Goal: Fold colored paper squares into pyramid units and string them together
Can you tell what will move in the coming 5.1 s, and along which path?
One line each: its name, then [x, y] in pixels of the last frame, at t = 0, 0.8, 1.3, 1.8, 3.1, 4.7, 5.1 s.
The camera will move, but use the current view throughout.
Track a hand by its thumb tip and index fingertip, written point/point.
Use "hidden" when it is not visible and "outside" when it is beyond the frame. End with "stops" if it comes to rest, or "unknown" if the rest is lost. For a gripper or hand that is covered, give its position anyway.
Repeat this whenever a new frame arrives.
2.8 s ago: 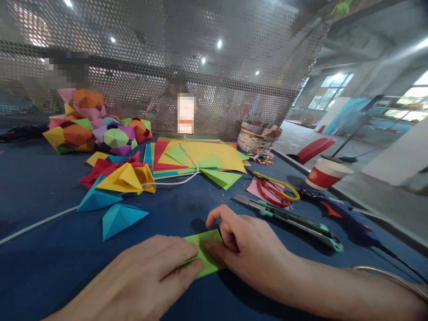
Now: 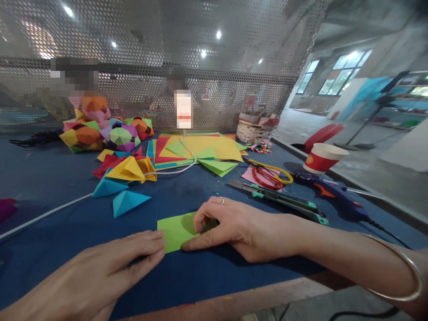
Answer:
light green paper square: [182, 232] [188, 231] [196, 229] [190, 227] [197, 228] hidden hidden
left hand: [137, 276]/[166, 253] [120, 269]/[157, 255] [197, 251]/[168, 241] [177, 239]/[168, 235] [191, 246]/[175, 241] unknown
right hand: [216, 234]/[183, 250] [234, 234]/[224, 255] [237, 236]/[222, 255] [237, 235]/[221, 256] [239, 237]/[224, 249] unknown

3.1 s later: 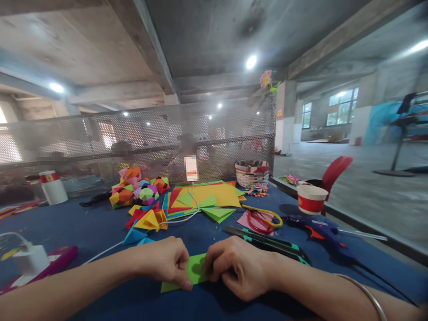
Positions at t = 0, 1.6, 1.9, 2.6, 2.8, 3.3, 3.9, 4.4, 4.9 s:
light green paper square: [194, 270] hidden hidden [200, 271] [193, 268] [192, 272] [186, 271] [192, 255] [186, 287]

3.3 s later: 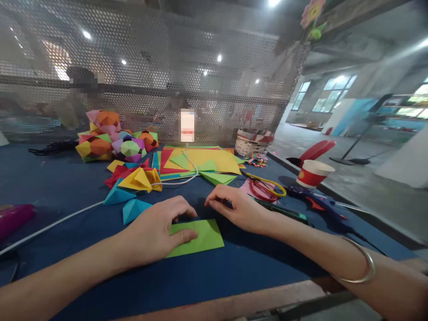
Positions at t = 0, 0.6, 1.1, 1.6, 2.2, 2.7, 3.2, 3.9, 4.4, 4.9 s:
light green paper square: [197, 237] [193, 239] [206, 224] [194, 255] [194, 237] [192, 237] [192, 239] [197, 235] [190, 237] [194, 245]
left hand: [194, 230]/[194, 221] [191, 227]/[195, 224] [182, 214]/[185, 225] unknown
right hand: [208, 202]/[204, 208] [207, 204]/[202, 209] [211, 227]/[222, 232] [212, 259]/[223, 270] [195, 237]/[214, 240] [206, 233]/[221, 236] [205, 236]/[221, 237] [198, 253]/[213, 235] [204, 245]/[217, 234] [206, 250]/[203, 252]

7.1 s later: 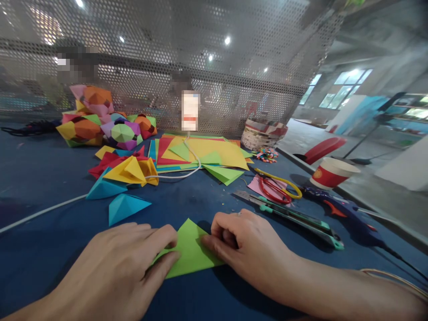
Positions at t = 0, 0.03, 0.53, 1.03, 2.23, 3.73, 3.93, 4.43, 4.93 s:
light green paper square: [189, 251] [189, 251] [190, 251] [193, 248] [200, 246] [187, 255] [188, 255] [207, 245] [199, 261]
left hand: [171, 244]/[168, 258] [171, 244]/[168, 258] [172, 243]/[168, 260] [171, 276]/[188, 281] [163, 282]/[195, 274] [82, 286]/[117, 300] [179, 231]/[175, 216] [192, 225]/[184, 231] [169, 238]/[172, 270]
right hand: [203, 240]/[219, 249] [203, 239]/[219, 248] [204, 239]/[219, 248] [202, 241]/[217, 247] [225, 251]/[215, 223] [230, 254]/[209, 285] [235, 255]/[209, 283] [249, 232]/[230, 207] outside/[204, 273]

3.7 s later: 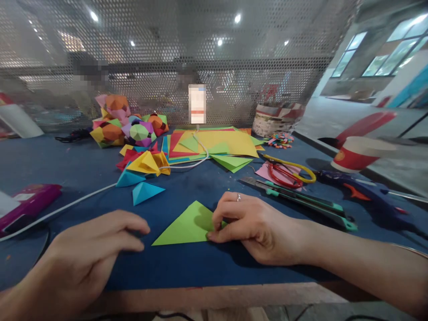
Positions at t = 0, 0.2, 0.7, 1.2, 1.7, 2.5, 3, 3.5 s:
light green paper square: [193, 226] [193, 226] [206, 216] [198, 227] [204, 231] [204, 225] [207, 232] [210, 232]
left hand: [118, 240]/[142, 251] [184, 206]/[183, 197] [193, 201]/[187, 206] [175, 210]/[176, 230] [171, 212]/[169, 235] [187, 225]/[188, 248] [195, 221]/[174, 243] [187, 220]/[170, 239]
right hand: [230, 228]/[210, 249] [234, 228]/[210, 247] [236, 202]/[220, 183] [220, 288]/[202, 235] [225, 215]/[220, 225] [215, 230]/[228, 236] [218, 220]/[236, 232] [226, 224]/[240, 230]

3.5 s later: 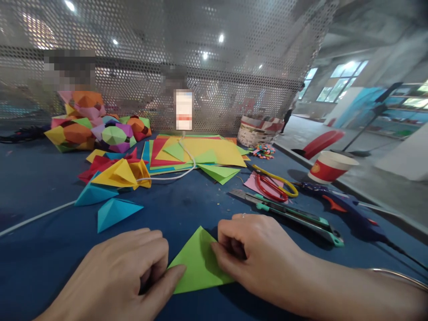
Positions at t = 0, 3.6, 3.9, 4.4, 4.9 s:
light green paper square: [199, 265] [193, 271] [208, 267] [191, 219] [181, 229]
left hand: [170, 251]/[146, 284] [110, 306]/[149, 304] [202, 278]/[199, 234] [199, 207]/[186, 199] [192, 224]/[180, 211]
right hand: [217, 249]/[234, 258] [192, 227]/[187, 223] [206, 207]/[197, 215] [208, 224]/[205, 201] [215, 228]/[192, 228]

